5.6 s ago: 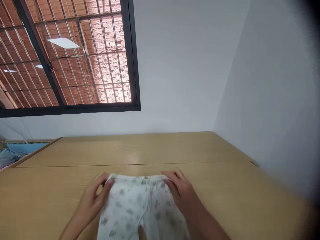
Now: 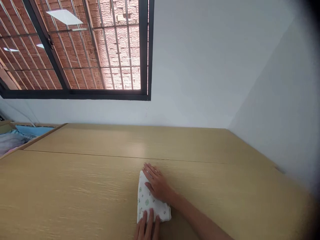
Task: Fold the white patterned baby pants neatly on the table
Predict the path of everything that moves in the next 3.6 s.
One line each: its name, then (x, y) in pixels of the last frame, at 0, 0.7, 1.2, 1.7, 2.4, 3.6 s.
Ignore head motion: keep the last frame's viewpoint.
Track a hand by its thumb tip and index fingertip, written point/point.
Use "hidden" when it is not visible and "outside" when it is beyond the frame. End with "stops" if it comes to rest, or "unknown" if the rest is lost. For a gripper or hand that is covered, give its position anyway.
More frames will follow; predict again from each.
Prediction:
white patterned baby pants: (150, 200) (154, 209) (153, 197) (150, 192) (154, 192) (151, 190)
right hand: (147, 183)/(142, 171) (176, 235)/(160, 220) (165, 194)/(164, 188) (151, 194)/(149, 178) (164, 206)/(157, 182) (146, 219)/(137, 204)

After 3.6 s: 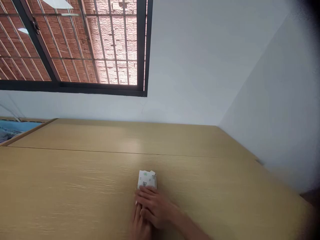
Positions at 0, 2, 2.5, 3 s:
white patterned baby pants: (147, 183) outside outside (124, 237)
right hand: (142, 209)/(133, 196) outside outside (165, 201)/(163, 198)

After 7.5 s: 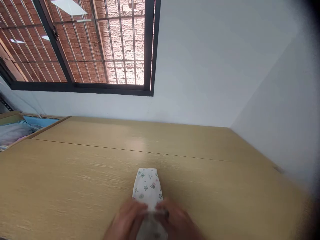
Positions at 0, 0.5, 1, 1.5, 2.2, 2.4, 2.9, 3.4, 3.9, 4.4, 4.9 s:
white patterned baby pants: (148, 197) (149, 196) (148, 190) (145, 198) (145, 205) (147, 200) (146, 198) (150, 196) (144, 196) (146, 197) (149, 197)
left hand: (141, 213)/(144, 207) (147, 205)/(148, 195) unknown
right hand: (157, 215)/(153, 212) (153, 183)/(150, 172) (137, 231)/(126, 214) (144, 180)/(139, 168) unknown

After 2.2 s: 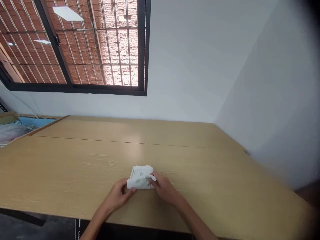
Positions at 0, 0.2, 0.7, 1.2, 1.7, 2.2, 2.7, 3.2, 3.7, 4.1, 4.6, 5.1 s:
white patterned baby pants: (141, 178) (142, 175) (141, 175) (145, 172) (140, 174) (142, 174) (144, 172) (146, 181) (145, 177) (143, 177) stops
left hand: (135, 188)/(135, 181) (133, 176)/(132, 180) (133, 172)/(131, 171) (140, 181)/(142, 167) (144, 182)/(131, 165) (143, 184)/(138, 167) (136, 176)/(136, 172) (140, 182)/(140, 179) (143, 182)/(139, 181) (141, 180)/(137, 179) (138, 181)/(138, 180) (144, 189)/(142, 191)

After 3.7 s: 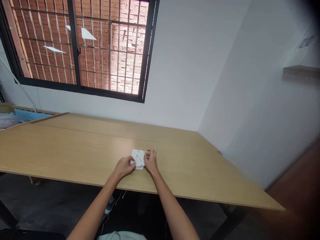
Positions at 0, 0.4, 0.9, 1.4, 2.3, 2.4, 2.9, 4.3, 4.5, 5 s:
left hand: (137, 162)/(133, 163) (135, 162)/(132, 161) (133, 160)/(133, 161) (138, 166)/(136, 169) (138, 163)/(136, 165) stops
right hand: (146, 155)/(146, 151) (145, 156)/(143, 154) (145, 153)/(143, 152) (137, 160)/(132, 158) (141, 154)/(139, 153) (143, 153)/(139, 155) (142, 154)/(140, 153) stops

